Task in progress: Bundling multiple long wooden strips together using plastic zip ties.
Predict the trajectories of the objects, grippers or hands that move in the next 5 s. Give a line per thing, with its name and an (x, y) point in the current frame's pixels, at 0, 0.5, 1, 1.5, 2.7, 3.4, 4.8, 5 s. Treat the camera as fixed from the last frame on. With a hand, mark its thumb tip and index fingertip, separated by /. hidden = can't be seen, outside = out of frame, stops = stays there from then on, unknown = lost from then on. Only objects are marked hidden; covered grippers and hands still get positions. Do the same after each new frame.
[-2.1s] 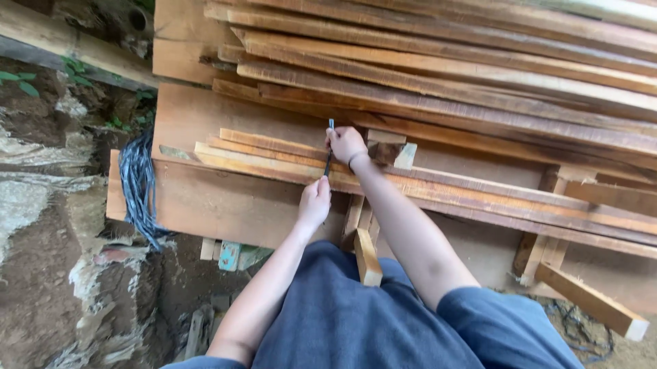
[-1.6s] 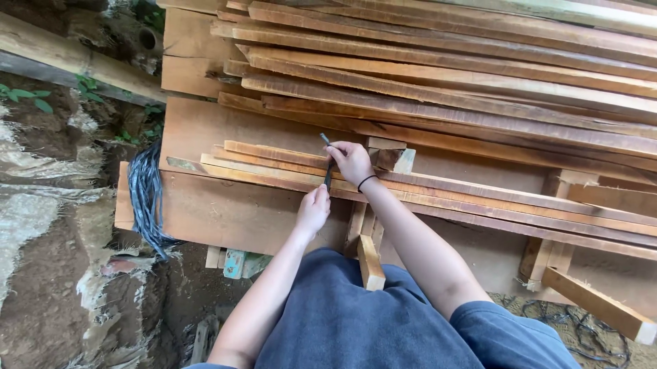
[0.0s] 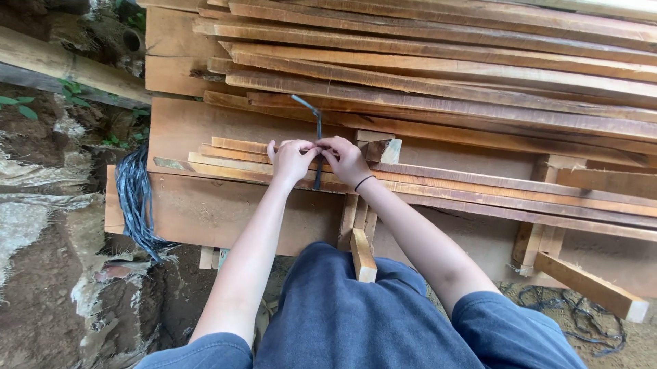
black plastic tie strip: hidden hidden hidden hidden hidden hidden (402, 182) (486, 184)
left hand: (319, 151)/(316, 148) (318, 151)/(317, 151) (319, 151)/(317, 150) (315, 151)/(314, 152) (263, 135)/(263, 134) (158, 206)/(141, 203) (402, 202)/(400, 195) (466, 196)/(468, 190)
right hand: (322, 149)/(318, 145) (326, 150)/(324, 147) (317, 160)/(320, 148) (327, 151)/(332, 153) (312, 153)/(324, 159) (189, 214)/(196, 213) (430, 191)/(425, 186) (504, 199)/(498, 187)

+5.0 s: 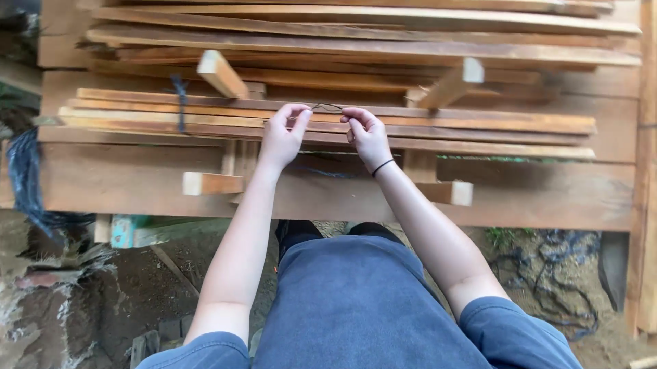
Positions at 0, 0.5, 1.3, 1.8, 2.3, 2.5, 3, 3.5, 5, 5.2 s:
black plastic tie strip: (326, 106) (340, 186) (355, 203) (345, 210) (366, 133) (364, 128) (381, 101) (375, 99) (380, 112) (378, 115)
left hand: (307, 114)/(310, 111) (367, 109)/(365, 106) (376, 145)/(357, 149) (366, 149)/(359, 152) (371, 119)/(367, 106) (364, 120)/(361, 106) (363, 113)/(361, 108) (371, 105)/(371, 107) (379, 122)/(379, 124) (378, 124)/(376, 124)
right hand: (352, 121)/(343, 111) (368, 177)/(372, 163) (360, 181)/(364, 180) (355, 184)/(360, 182) (363, 188)/(361, 191) (375, 182)/(369, 186) (380, 197)/(377, 198) (387, 153)/(379, 162) (383, 129)/(384, 128) (385, 134)/(381, 131)

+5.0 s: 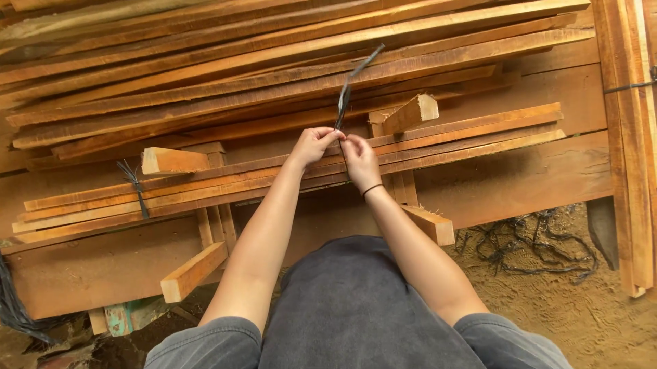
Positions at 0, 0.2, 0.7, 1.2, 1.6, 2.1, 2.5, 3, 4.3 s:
black plastic tie strip: (340, 123) (339, 125) (328, 126) (331, 134) (329, 133) (334, 139) (334, 136) (332, 136) (342, 136)
left hand: (340, 133)/(342, 134) (339, 135)/(339, 135) (334, 130)/(332, 126) (336, 144)/(338, 141) (337, 145)/(336, 147) (337, 140)/(336, 140) (334, 118)/(336, 128) (330, 118)/(332, 126) (337, 146)/(338, 144)
right hand: (343, 142)/(347, 138) (348, 146)/(345, 141) (338, 142)/(333, 144) (342, 136)/(343, 139) (344, 151)/(339, 145) (342, 144)/(338, 138) (343, 148)/(343, 161) (350, 135)/(343, 135) (341, 144)/(343, 139)

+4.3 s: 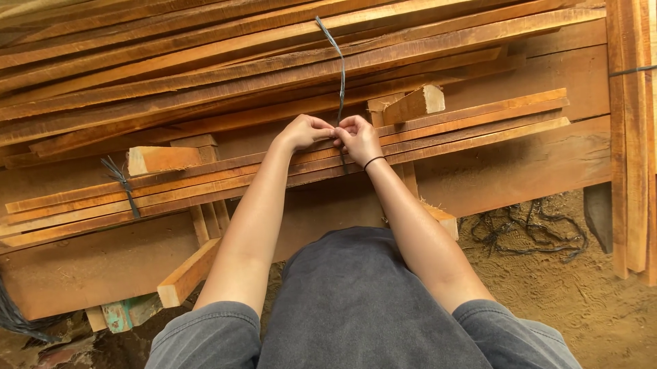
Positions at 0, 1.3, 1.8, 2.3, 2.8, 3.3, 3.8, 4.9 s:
black plastic tie strip: (339, 123) (345, 131) (337, 123) (327, 137) (326, 121) (325, 122) (331, 125) (341, 126)
left hand: (333, 134)/(335, 131) (332, 135)/(334, 132) (337, 133)/(337, 131) (325, 114)/(330, 124) (315, 111)/(317, 116) (319, 94)/(326, 97) (319, 136)/(323, 128) (332, 136)/(332, 133)
right hand: (338, 131)/(340, 126) (338, 139)/(348, 120) (339, 138)/(339, 137) (332, 152)/(331, 152) (341, 126)/(343, 125) (331, 134)/(331, 132) (333, 130)/(332, 131) (338, 132)/(333, 131)

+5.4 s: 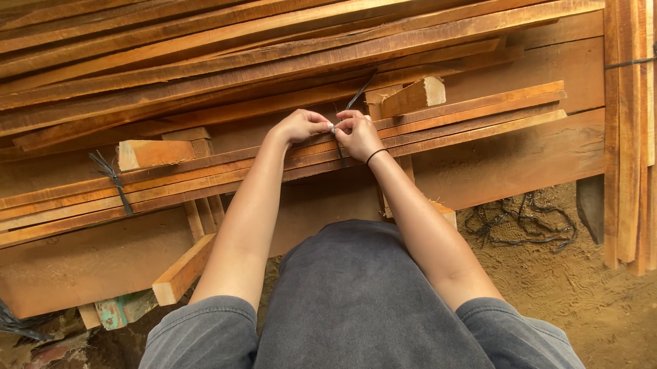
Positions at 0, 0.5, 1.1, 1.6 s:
black plastic tie strip: (336, 126) (339, 129) (339, 124) (344, 147)
left hand: (332, 129)/(332, 126) (331, 130)/(331, 128) (316, 116)/(314, 112) (266, 133)/(263, 141)
right hand: (336, 133)/(335, 132) (337, 129)/(332, 126) (338, 131)/(341, 127) (321, 114)/(348, 127)

